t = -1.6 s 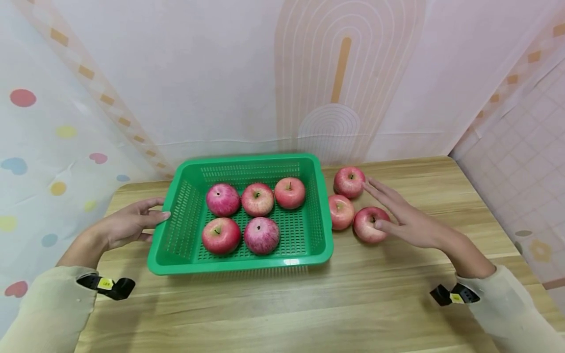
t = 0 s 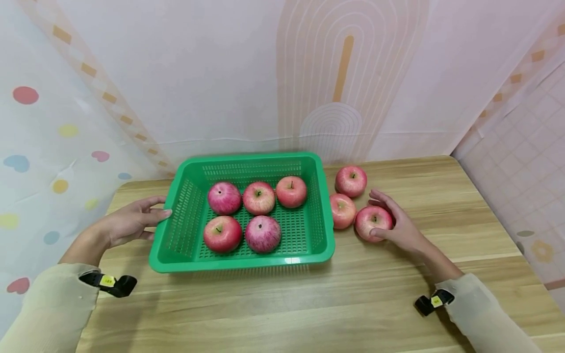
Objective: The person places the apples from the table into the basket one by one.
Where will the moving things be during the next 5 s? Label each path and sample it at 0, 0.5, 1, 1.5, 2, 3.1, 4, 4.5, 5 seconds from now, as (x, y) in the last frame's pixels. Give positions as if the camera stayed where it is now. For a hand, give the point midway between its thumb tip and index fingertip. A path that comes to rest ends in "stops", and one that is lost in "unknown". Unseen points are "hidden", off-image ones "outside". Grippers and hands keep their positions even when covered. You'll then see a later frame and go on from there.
red apple: (373, 224) (373, 223) (373, 224) (373, 224) (374, 224) (378, 217) (379, 210) (376, 205) (371, 199)
right hand: (356, 211) (350, 214) (349, 217) (349, 217) (350, 216) (354, 209) (354, 202) (351, 198) (345, 194)

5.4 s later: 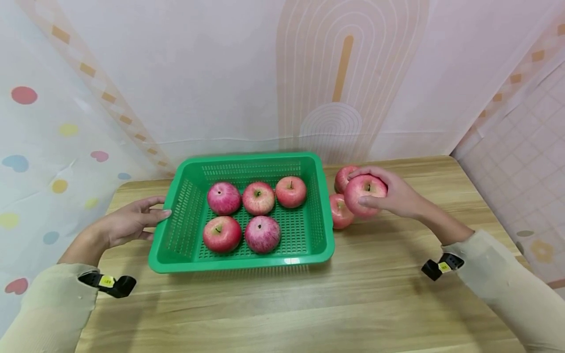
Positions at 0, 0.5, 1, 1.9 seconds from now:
red apple: (365, 195) (357, 192) (350, 189) (324, 192)
right hand: (340, 190) (331, 187) (323, 184) (297, 194)

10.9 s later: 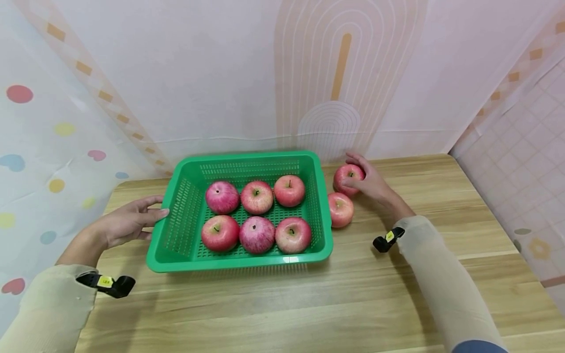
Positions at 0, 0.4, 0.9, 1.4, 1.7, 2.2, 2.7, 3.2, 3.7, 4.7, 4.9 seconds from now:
red apple: (349, 179) (349, 180) (349, 179) (349, 180) (348, 180) (350, 178) (354, 176) (361, 172) (362, 169) (351, 166) (344, 165)
right hand: (331, 166) (327, 170) (326, 172) (327, 172) (327, 172) (329, 170) (332, 169) (337, 166) (338, 163) (325, 161) (319, 160)

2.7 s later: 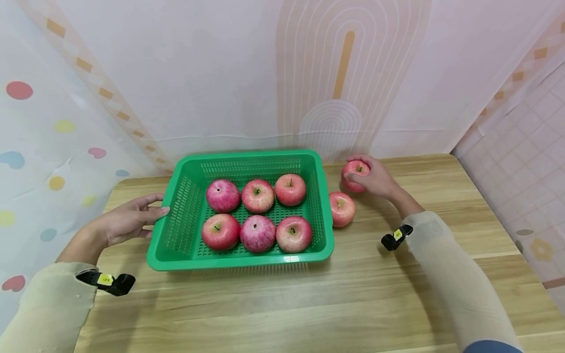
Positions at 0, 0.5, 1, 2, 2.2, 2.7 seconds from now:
red apple: (356, 176) (363, 172) (364, 169) (353, 166) (346, 164) (330, 161)
right hand: (333, 168) (339, 165) (340, 162) (326, 160) (320, 159) (302, 157)

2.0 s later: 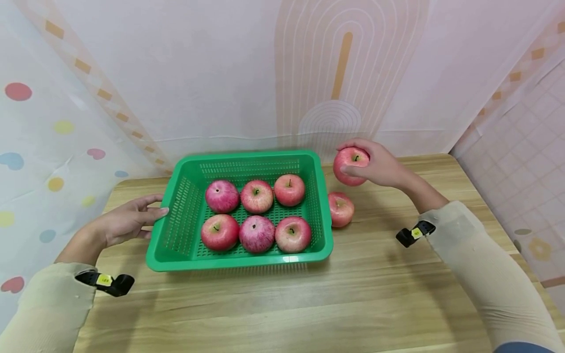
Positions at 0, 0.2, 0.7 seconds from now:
red apple: (351, 166) (345, 164) (328, 161)
right hand: (325, 160) (319, 159) (301, 157)

